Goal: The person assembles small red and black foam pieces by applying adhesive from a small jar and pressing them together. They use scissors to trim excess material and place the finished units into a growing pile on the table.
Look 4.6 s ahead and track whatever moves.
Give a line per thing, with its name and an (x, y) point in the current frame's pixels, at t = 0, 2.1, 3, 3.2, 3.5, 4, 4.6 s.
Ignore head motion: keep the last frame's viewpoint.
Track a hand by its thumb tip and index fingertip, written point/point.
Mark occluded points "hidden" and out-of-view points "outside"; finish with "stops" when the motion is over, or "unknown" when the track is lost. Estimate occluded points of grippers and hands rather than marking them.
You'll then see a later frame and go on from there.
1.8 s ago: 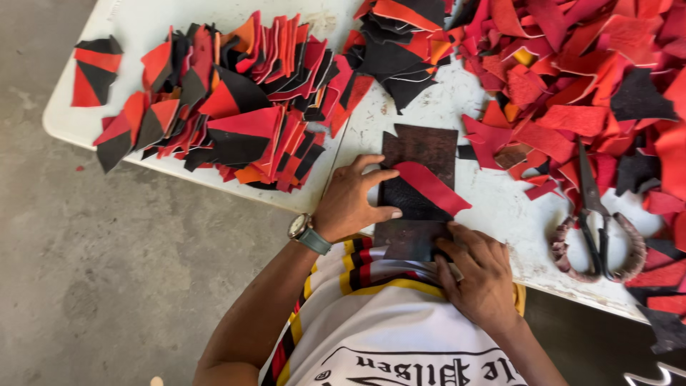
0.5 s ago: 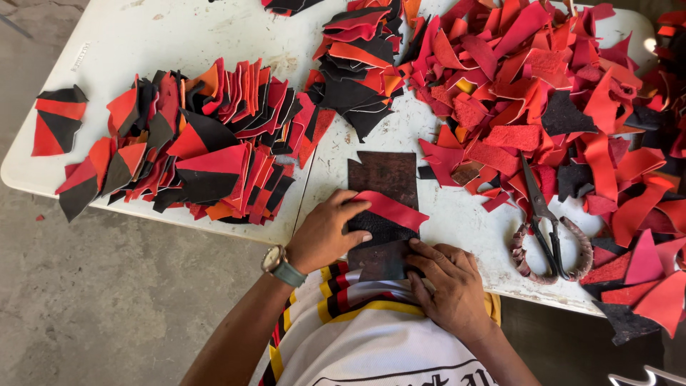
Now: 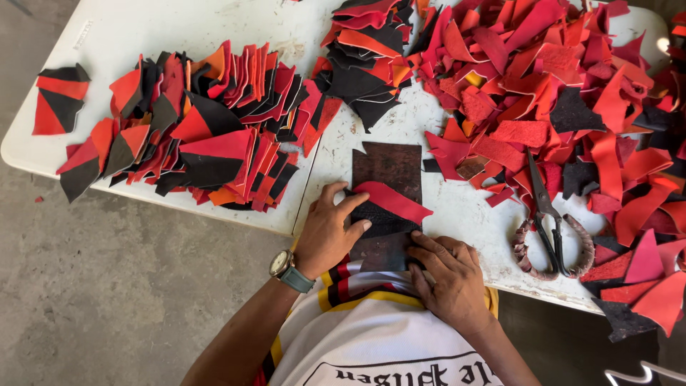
joined red and black foam piece: (386, 208) (385, 178) stops
small glass glue jar: hidden hidden (460, 284) (463, 217) (456, 200) (441, 195) (441, 195)
glue-crusted round jar lid: hidden hidden (599, 252) (506, 252) (486, 247) stops
left hand: (367, 224)/(364, 191) (387, 219)/(398, 212) (465, 324)/(472, 267) (478, 250)/(470, 193) (476, 231)/(464, 173) (396, 187)/(362, 136) (378, 189)/(374, 174)

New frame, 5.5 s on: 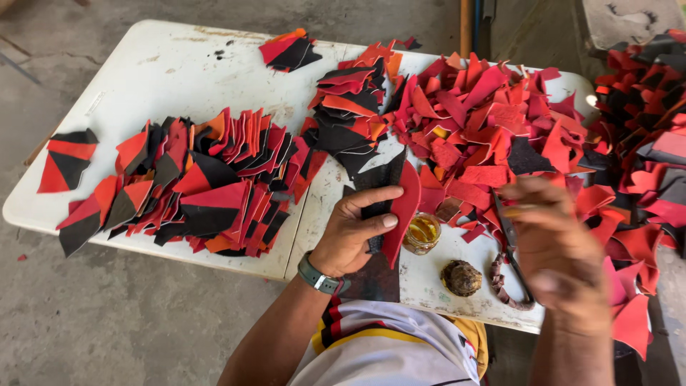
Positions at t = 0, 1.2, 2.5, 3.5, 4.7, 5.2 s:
joined red and black foam piece: (394, 204) (428, 203) (425, 200) (414, 178) (429, 218) (431, 231)
left hand: (393, 223)/(400, 191) (420, 225)/(427, 187) (424, 231)/(425, 185) (424, 224)/(412, 166) (416, 254)/(430, 205) (407, 260)/(430, 214)
right hand: (543, 281)/(518, 219) (455, 246)/(472, 187) (463, 266)/(474, 219) (442, 283)/(440, 237) (469, 241)/(465, 209) (475, 243)/(475, 203)

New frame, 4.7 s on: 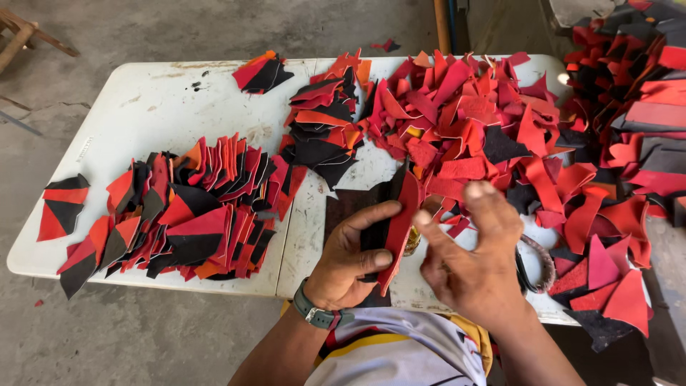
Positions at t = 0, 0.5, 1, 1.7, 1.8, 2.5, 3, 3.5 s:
joined red and black foam piece: (394, 222) (400, 235) (341, 219) (343, 219) (342, 218) (346, 211) (349, 212) (344, 204)
small glass glue jar: (412, 240) (412, 240) (412, 240) (411, 246) (441, 265) (458, 270) (456, 266) (456, 255)
glue-crusted round jar lid: hidden hidden (454, 275) (420, 241) (460, 261) (464, 265) (470, 267) (474, 254)
left hand: (384, 259)/(396, 208) (377, 267)/(398, 217) (346, 235)/(340, 210) (345, 232)/(337, 207) (343, 226)/(337, 203) (348, 221)/(344, 198) (352, 223)/(342, 196) (345, 220)/(337, 190)
right hand: (440, 240)/(425, 210) (445, 241)/(433, 203) (445, 291)/(459, 229) (408, 261)/(422, 206) (437, 280)/(462, 222) (440, 281)/(464, 242) (447, 283)/(483, 230) (444, 282)/(500, 205)

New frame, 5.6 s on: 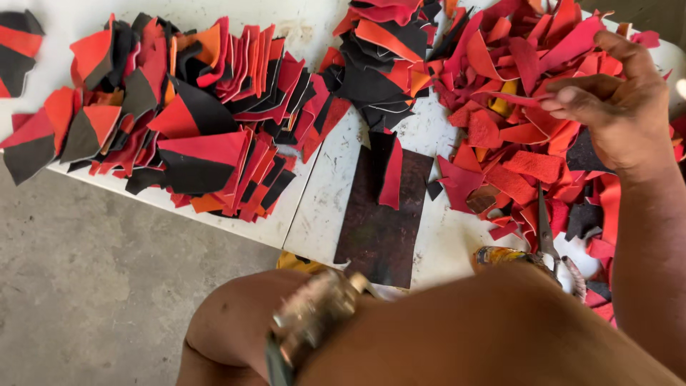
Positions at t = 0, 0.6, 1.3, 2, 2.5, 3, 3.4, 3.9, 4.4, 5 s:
narrow black foam strip: (450, 35) (450, 35) (450, 35) (450, 35) (439, 35) (508, 53) (542, 66) (574, 93) (565, 97) (561, 118)
small orange foam scrap: hidden hidden hidden (448, 73) (448, 73) (448, 73) (459, 72) (471, 70) (482, 68) hidden
left hand: outside (363, 186)/(364, 171) (444, 246)/(467, 229) unknown
right hand: (572, 97)/(602, 47) (525, 118)/(541, 62) (499, 99)/(515, 29) (480, 69)/(480, 2) (434, 65)/outside (529, 73)/outside (575, 98)/(605, 19) (610, 127)/(643, 50) (591, 133)/(623, 59) (593, 145)/(617, 78)

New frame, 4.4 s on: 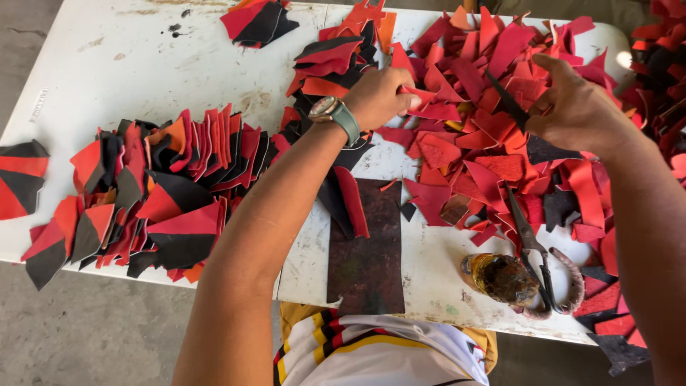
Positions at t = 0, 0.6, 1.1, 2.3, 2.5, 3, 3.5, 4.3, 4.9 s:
joined red and black foam piece: (345, 202) (345, 202) (345, 202) (345, 202) (350, 222) (366, 188) (367, 245) (337, 233) (336, 235)
dark brown rectangular work mat: (364, 247) (364, 247) (364, 247) (364, 247) (364, 247) (364, 247) (364, 247) (346, 278) (340, 279)
narrow black foam strip: (507, 99) (511, 118) (516, 120) hidden hidden hidden (510, 134) (503, 131) (503, 131)
small orange-red foam wedge: hidden hidden hidden (459, 150) (471, 150) (510, 124) (555, 153) (374, 242) (363, 245)
long crimson foam triangle: (434, 110) (434, 110) (437, 115) (411, 145) stops
small orange foam scrap: (418, 95) hidden hidden (388, 109) stops
left hand: (423, 97)/(414, 94) (421, 149)/(414, 126) (404, 131)/(421, 117) (374, 156)/(394, 138) (344, 200)/(360, 194) (365, 205)/(358, 181) (371, 216)/(385, 205) (335, 263)/(341, 255) (333, 264)/(342, 253)
right hand: (533, 128)/(540, 58) (539, 139)/(542, 75) (546, 145)/(548, 84) (483, 152)/(488, 88) (492, 152)/(494, 90) (508, 141)/(513, 75) (519, 176)/(611, 83) (389, 246)/(384, 208) (374, 260)/(374, 200)

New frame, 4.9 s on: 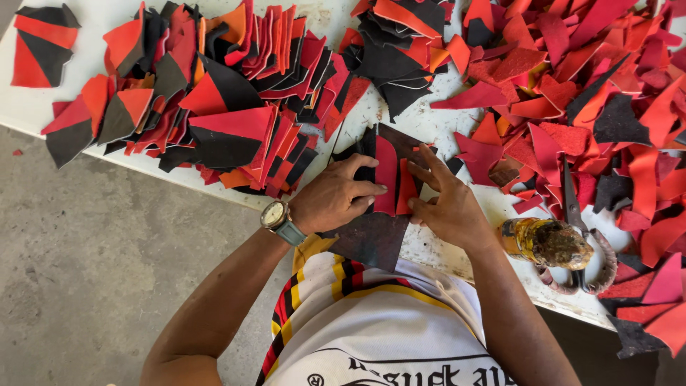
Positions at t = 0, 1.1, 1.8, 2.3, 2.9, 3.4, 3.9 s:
joined red and black foam piece: (382, 172) (381, 173) (383, 170) (382, 173) (395, 171) stops
small orange-red foam wedge: (406, 188) (403, 190) (402, 191) (404, 191) (416, 195) (416, 195) (428, 226)
left hand: (370, 202)/(382, 192) (369, 197)/(377, 183) (359, 198)/(378, 196) (358, 208)/(375, 200) (377, 206)/(383, 196) (372, 203)/(384, 191) (383, 194)/(387, 189)
right hand: (416, 205)/(428, 144) (410, 209)/(427, 148) (407, 207)/(427, 148) (411, 208)/(430, 150) (422, 209)/(444, 159) (422, 207)/(442, 159) (437, 240)/(447, 193)

